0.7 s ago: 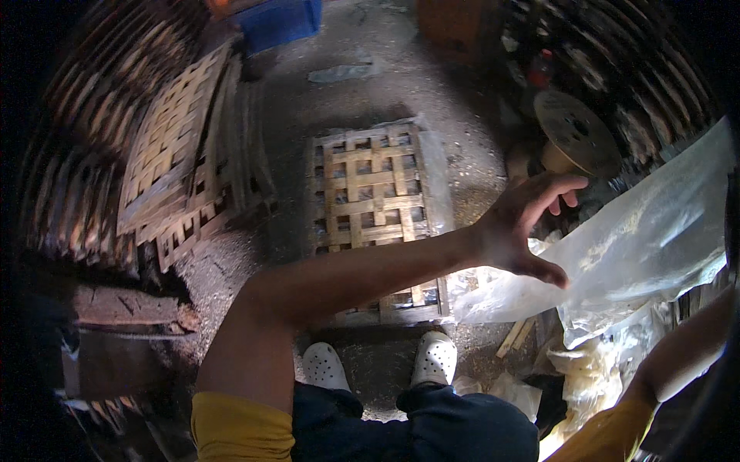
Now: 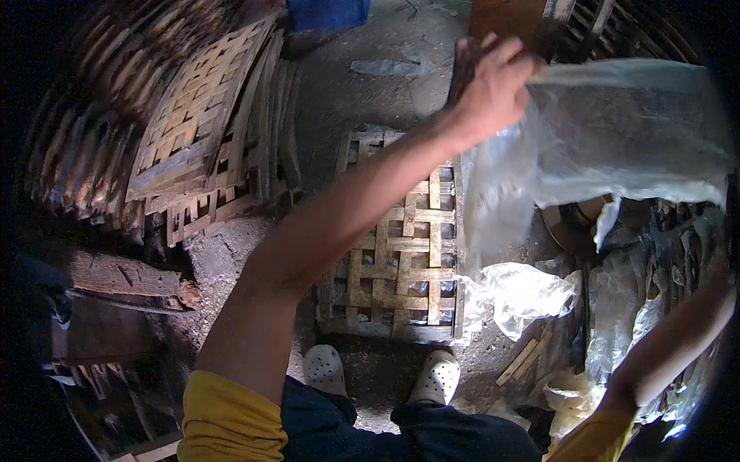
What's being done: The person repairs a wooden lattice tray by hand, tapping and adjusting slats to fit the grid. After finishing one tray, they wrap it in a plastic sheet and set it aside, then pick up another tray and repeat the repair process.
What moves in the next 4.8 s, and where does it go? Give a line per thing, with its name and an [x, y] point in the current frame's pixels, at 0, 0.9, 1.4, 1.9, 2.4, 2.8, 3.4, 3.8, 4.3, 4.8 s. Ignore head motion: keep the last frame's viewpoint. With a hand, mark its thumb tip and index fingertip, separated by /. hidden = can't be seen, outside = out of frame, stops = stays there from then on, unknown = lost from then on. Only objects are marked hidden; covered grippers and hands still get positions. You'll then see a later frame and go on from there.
translucent plastic sheet: [572, 139] [418, 228] [402, 234] [405, 235] [399, 236] [394, 232] stops
left hand: [509, 94]/[530, 71] [384, 190]/[386, 188] [353, 216]/[337, 197] [355, 226]/[334, 203] [352, 226]/[327, 200] [407, 255]/[424, 229] [404, 144]/[407, 123] [416, 207]/[429, 188] [436, 234]/[456, 215] [412, 209]/[427, 189]
right hand: [674, 164]/[678, 151] [357, 338]/[352, 323] [447, 269]/[467, 245] [467, 258]/[473, 251] [461, 288]/[465, 292] [438, 285]/[455, 257] [408, 306]/[432, 275] [407, 310]/[431, 281] stops

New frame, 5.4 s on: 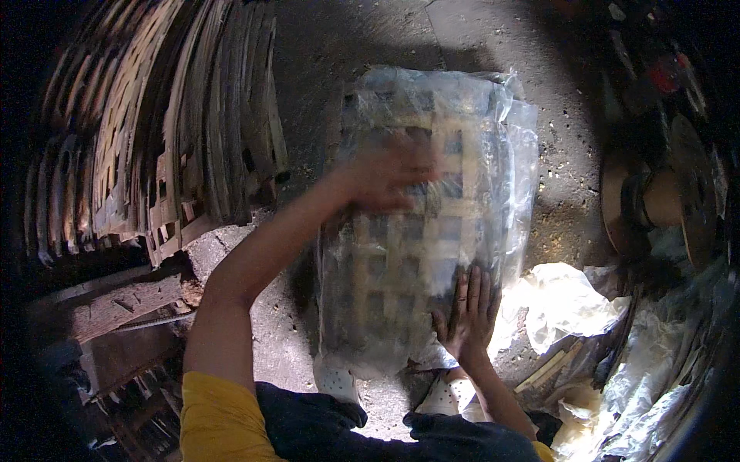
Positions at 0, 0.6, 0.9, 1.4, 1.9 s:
left hand: [404, 176]/[419, 144] [462, 291]/[495, 268] [430, 83]/[430, 47] [337, 150]/[330, 117] [424, 221]/[443, 195]

